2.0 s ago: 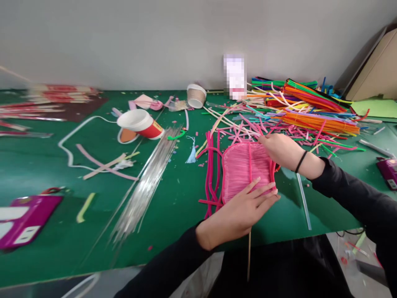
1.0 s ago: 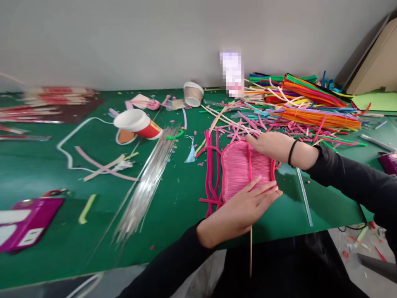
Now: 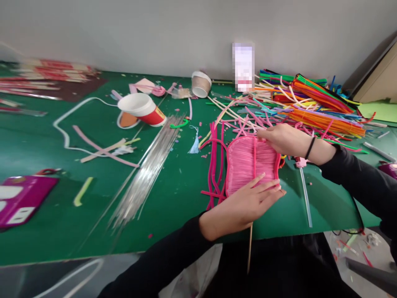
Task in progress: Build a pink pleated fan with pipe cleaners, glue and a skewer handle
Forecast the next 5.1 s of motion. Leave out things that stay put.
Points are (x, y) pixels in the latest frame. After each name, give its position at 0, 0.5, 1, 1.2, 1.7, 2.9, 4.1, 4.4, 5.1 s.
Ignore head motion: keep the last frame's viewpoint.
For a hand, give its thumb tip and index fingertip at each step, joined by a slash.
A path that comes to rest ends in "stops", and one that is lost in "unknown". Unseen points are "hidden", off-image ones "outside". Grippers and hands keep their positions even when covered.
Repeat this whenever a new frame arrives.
right hand: (270, 138)/(259, 140) (268, 139)/(261, 141) (269, 136)/(263, 140) (269, 136)/(263, 140) (266, 136)/(262, 138) (266, 136)/(259, 138) (267, 137)/(259, 141) (267, 137)/(261, 140) (273, 127)/(273, 128)

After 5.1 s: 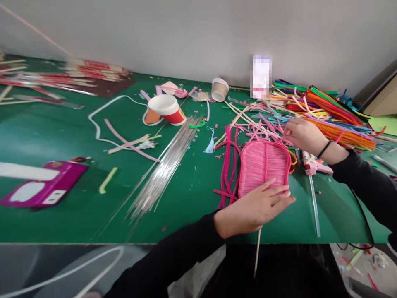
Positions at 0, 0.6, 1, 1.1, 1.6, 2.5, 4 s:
right hand: (285, 134)/(284, 135) (273, 141)/(264, 143) (267, 138)/(263, 144) (267, 137)/(264, 142) (267, 138)/(264, 142) (269, 140)/(265, 146) (273, 139)/(263, 146)

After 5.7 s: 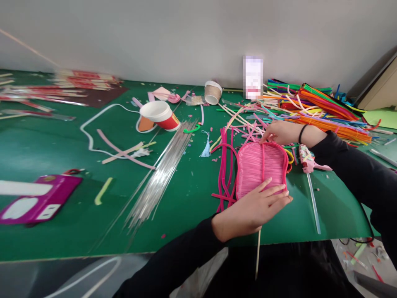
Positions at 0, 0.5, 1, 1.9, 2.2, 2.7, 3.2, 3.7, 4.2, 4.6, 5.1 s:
pink pleated fan with skewer handle: (262, 174) (262, 174) (262, 174) (262, 174) (262, 174) (262, 174) (262, 174) (252, 179) (235, 160) (267, 163) (281, 190)
left hand: (262, 213)/(291, 202) (262, 213)/(291, 201) (262, 213)/(292, 201) (264, 212)/(291, 202) (263, 212)/(292, 202) (259, 213)/(291, 201) (269, 150)/(273, 137) (269, 136)/(266, 127) (229, 96)/(219, 90) (231, 127)/(234, 124) (256, 150)/(266, 149)
right hand: (273, 138)/(260, 144) (274, 140)/(259, 144) (274, 142)/(260, 145) (279, 147)/(262, 144) (279, 147)/(262, 143) (279, 146)/(266, 141) (299, 186)/(300, 203) (283, 193)/(283, 175) (274, 179)/(266, 164) (285, 139)/(286, 126) (282, 172)/(274, 155)

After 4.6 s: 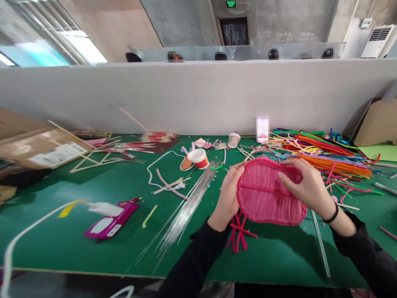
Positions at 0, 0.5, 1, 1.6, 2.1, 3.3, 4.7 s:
pink pleated fan with skewer handle: (270, 193) (284, 219) (284, 232) (286, 231) (289, 223) (281, 217) (274, 224)
left hand: (245, 166)/(247, 164) (262, 182)/(271, 182) (269, 184)/(272, 182) (272, 197)/(273, 183) (264, 212)/(271, 185) (261, 197)/(261, 180) (257, 193)/(257, 177)
right hand: (281, 173)/(282, 164) (282, 199)/(275, 186) (277, 207)/(270, 202) (281, 202)/(275, 200) (285, 196)/(279, 194) (322, 198)/(321, 201) (308, 211)/(303, 212)

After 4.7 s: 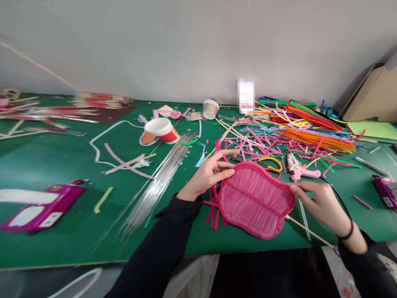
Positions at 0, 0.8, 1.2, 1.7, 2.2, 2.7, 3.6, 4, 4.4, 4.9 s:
left hand: (237, 171)/(238, 154) (240, 172)/(242, 153) (239, 172)/(240, 154) (239, 169)/(238, 154) (235, 162)/(233, 150) stops
right hand: (292, 188)/(287, 188) (267, 170)/(261, 171) (271, 168)/(262, 160) (270, 168)/(265, 157) (280, 155)/(277, 160) (259, 159)/(258, 158) (261, 160)/(260, 157) (276, 147)/(274, 158) (274, 153)/(273, 159) (272, 154)/(269, 157)

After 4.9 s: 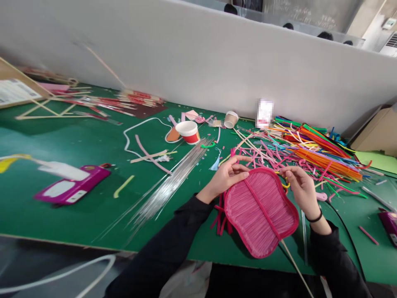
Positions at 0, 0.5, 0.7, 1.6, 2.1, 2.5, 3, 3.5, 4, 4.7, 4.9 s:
pink pleated fan with skewer handle: (261, 212) (261, 212) (261, 212) (260, 215) (261, 218) (261, 219) (261, 218) (261, 218) (261, 218) (263, 221) (266, 216)
left hand: (250, 173)/(251, 161) (250, 174)/(250, 161) (251, 175)/(250, 162) (251, 175)/(252, 163) (253, 178)/(254, 165) (254, 179)/(255, 166) (253, 178)/(254, 166) (253, 178)/(255, 166) (253, 178)/(254, 167) (255, 181)/(256, 169) (256, 180)/(258, 168)
right hand: (287, 171)/(282, 172) (281, 174)/(279, 172) (273, 177)/(271, 173) (277, 177)/(277, 174) (271, 178)/(270, 178) (271, 178)/(271, 179) (286, 171)/(282, 171) (290, 169)/(286, 177) (272, 179)/(270, 185) (267, 177)/(269, 186) (271, 174)/(272, 184)

